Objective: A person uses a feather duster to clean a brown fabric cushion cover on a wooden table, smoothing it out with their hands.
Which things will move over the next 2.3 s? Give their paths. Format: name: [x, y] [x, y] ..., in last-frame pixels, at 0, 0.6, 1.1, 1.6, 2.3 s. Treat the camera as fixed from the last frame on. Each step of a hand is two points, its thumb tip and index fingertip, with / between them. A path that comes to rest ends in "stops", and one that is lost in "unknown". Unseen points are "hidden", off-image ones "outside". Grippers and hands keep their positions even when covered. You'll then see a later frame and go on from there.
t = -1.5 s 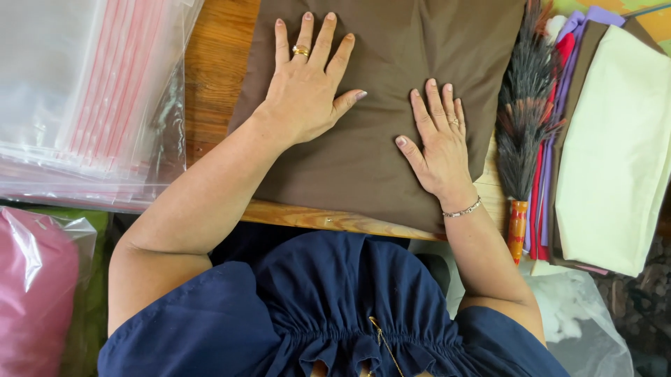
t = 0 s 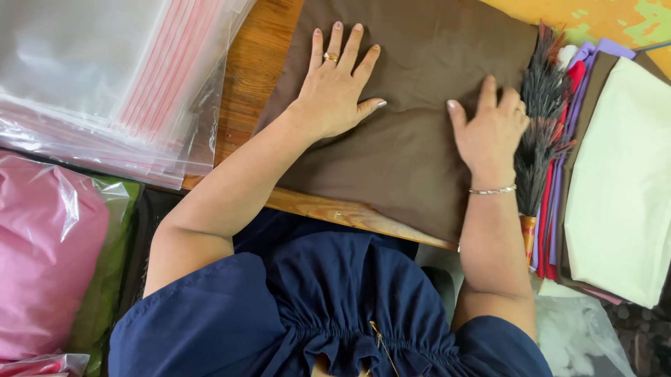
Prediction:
brown fabric cushion: [407, 99] [456, 101] [437, 104] [412, 114] [412, 114]
left hand: [385, 103]/[374, 48] [336, 91]/[357, 78] [389, 127]/[390, 76] [174, 69]/[145, 3] [189, 36]/[178, 44]
right hand: [449, 104]/[485, 78] [535, 104]/[553, 101] [415, 137]/[439, 104] [387, 160]/[393, 120] [332, 153]/[332, 109]

